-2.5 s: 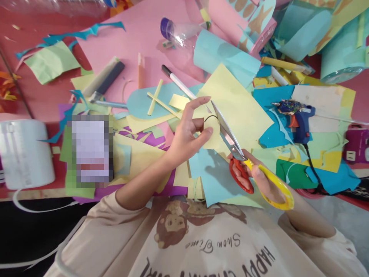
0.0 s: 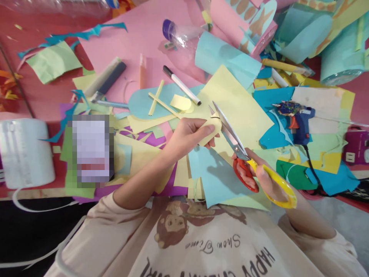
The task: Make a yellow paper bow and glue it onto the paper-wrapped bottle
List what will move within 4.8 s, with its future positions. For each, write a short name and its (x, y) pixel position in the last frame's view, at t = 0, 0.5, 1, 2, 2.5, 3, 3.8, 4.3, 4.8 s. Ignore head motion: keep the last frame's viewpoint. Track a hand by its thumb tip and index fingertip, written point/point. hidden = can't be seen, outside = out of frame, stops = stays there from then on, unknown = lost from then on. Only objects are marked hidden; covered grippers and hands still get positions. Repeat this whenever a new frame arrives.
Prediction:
scissors with red and yellow handles: (245, 158) (246, 158) (247, 158) (247, 159) (247, 160) (257, 151) (253, 125) (269, 131) (269, 131)
rounded yellow paper bow piece: (211, 129) (208, 126) (205, 124) (203, 121) (202, 119) (200, 113) (214, 134) (225, 120) (232, 115)
left hand: (217, 126)/(214, 142) (213, 124)/(210, 136) (209, 122)/(207, 131) (208, 120)/(204, 127) (207, 118)/(205, 124) (203, 113)/(201, 120) (220, 134)/(204, 148) (203, 116)/(202, 121) (182, 106)/(185, 94)

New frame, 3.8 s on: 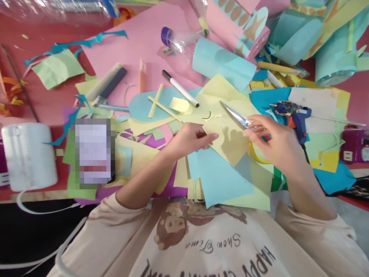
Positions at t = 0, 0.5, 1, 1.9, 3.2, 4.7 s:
scissors with red and yellow handles: (249, 125) (263, 129) stops
rounded yellow paper bow piece: (212, 135) (223, 121) (229, 116) (231, 119) (224, 128) (220, 132)
rounded yellow paper bow piece: (179, 104) hidden hidden hidden (217, 111) (217, 101)
left hand: (218, 135)/(203, 148) (201, 117)/(200, 122) (181, 108)/(184, 97) (170, 87)/(176, 89) (214, 121)/(216, 110) (217, 126)/(222, 107)
right hand: (245, 132)/(245, 119) (223, 118)/(225, 103) (230, 112)/(234, 100) (232, 113)/(230, 107) (221, 121)/(224, 127) (219, 122)/(227, 129)

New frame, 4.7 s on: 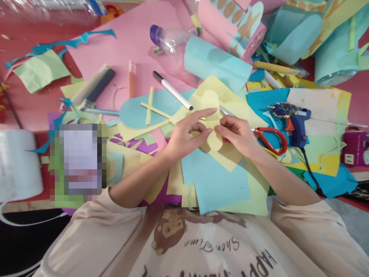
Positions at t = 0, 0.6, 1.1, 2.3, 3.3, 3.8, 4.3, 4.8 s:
blue hot glue gun: (294, 119) (294, 119) (294, 119) (294, 119) (294, 119) (313, 111) (326, 111) (263, 114)
rounded yellow paper bow piece: (214, 137) (214, 137) (213, 138) (213, 138) (212, 134) (211, 134) (210, 136) (207, 134)
rounded yellow paper bow piece: (210, 105) (211, 104) (213, 104) (212, 105) (209, 103) (208, 102) (205, 103) (200, 102)
left hand: (212, 130)/(217, 111) (210, 129)/(216, 111) (210, 129)/(216, 113) (209, 129)/(219, 113) (207, 126)/(217, 110) (207, 126)/(217, 109) (203, 127)/(211, 111) (202, 128)/(207, 105)
right hand: (213, 127)/(222, 133) (214, 126)/(223, 134) (211, 129)/(223, 134) (214, 126)/(224, 134) (291, 135)/(298, 127) (300, 134)/(314, 127) (285, 131)/(285, 131) (247, 123)/(245, 129)

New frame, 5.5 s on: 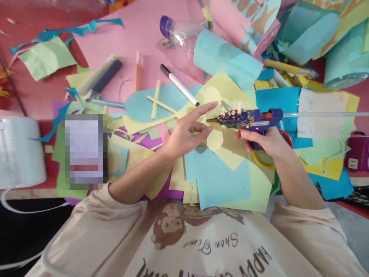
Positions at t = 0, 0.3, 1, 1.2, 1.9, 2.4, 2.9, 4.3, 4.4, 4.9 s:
blue hot glue gun: (254, 122) (254, 121) (256, 119) (257, 118) (258, 116) (258, 116) (261, 111) (309, 123) stops
rounded yellow paper bow piece: (215, 138) (215, 138) (214, 136) (213, 136) (212, 134) (212, 133) (211, 133) (213, 131) (217, 129) (228, 125)
rounded yellow paper bow piece: (212, 99) (211, 98) (208, 96) (208, 95) (207, 93) (206, 93) (205, 92) (201, 90) (196, 87) (196, 88)
left hand: (213, 129)/(218, 103) (213, 130)/(216, 103) (211, 129)/(214, 100) (210, 128)/(214, 101) (208, 127)/(211, 98) (207, 126)/(211, 97) (207, 126)/(211, 97) (207, 123)/(206, 93) (203, 120)/(202, 90) (203, 121)/(204, 94)
right hand: (238, 133)/(242, 136) (239, 132)/(241, 135) (241, 130)/(247, 135) (241, 129)/(245, 133) (243, 127)/(249, 133) (244, 125)/(249, 131) (248, 121)/(247, 126) (209, 132)/(222, 139) (213, 131)/(223, 136) (227, 120)/(235, 116)

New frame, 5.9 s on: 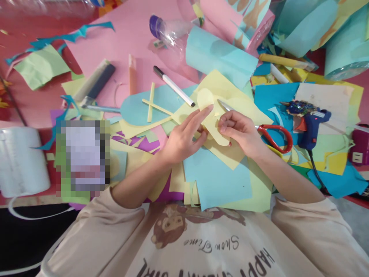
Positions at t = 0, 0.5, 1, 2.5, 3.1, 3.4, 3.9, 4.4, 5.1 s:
rounded yellow paper bow piece: (220, 133) (220, 133) (221, 133) (222, 134) (221, 135) (222, 134) (221, 117) (217, 138) (214, 127)
rounded yellow paper bow piece: (206, 101) (207, 101) (207, 101) (209, 105) (210, 106) (209, 105) (211, 113) (214, 124) (203, 123)
left hand: (204, 130)/(215, 108) (203, 130)/(216, 109) (205, 131)/(215, 109) (204, 132)/(217, 111) (206, 133)/(218, 113) (204, 132)/(217, 111) (187, 119)/(189, 92) (208, 125)/(209, 123) (199, 119)/(199, 122)
right hand: (217, 128)/(221, 127) (217, 128)/(221, 127) (218, 128)/(221, 126) (220, 128)/(223, 127) (219, 130)/(222, 127) (218, 128)/(222, 124) (226, 122)/(227, 121) (224, 126)/(218, 130) (233, 117)/(227, 118)

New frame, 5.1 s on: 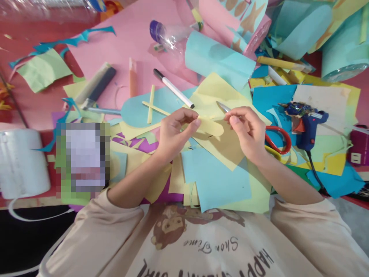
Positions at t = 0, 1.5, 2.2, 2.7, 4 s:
rounded yellow paper bow piece: (213, 129) (212, 138) (212, 137) (209, 134) (213, 132)
rounded yellow paper bow piece: (202, 125) (210, 133) (210, 132) (206, 130) (213, 122)
left hand: (199, 121)/(198, 124) (211, 133)/(207, 138) (209, 130)/(205, 138) (203, 126)/(200, 135) (203, 129)/(203, 134)
right hand: (232, 118)/(226, 119) (213, 134)/(216, 138) (213, 131)/(218, 133) (234, 110)/(234, 119) (222, 124)/(223, 116)

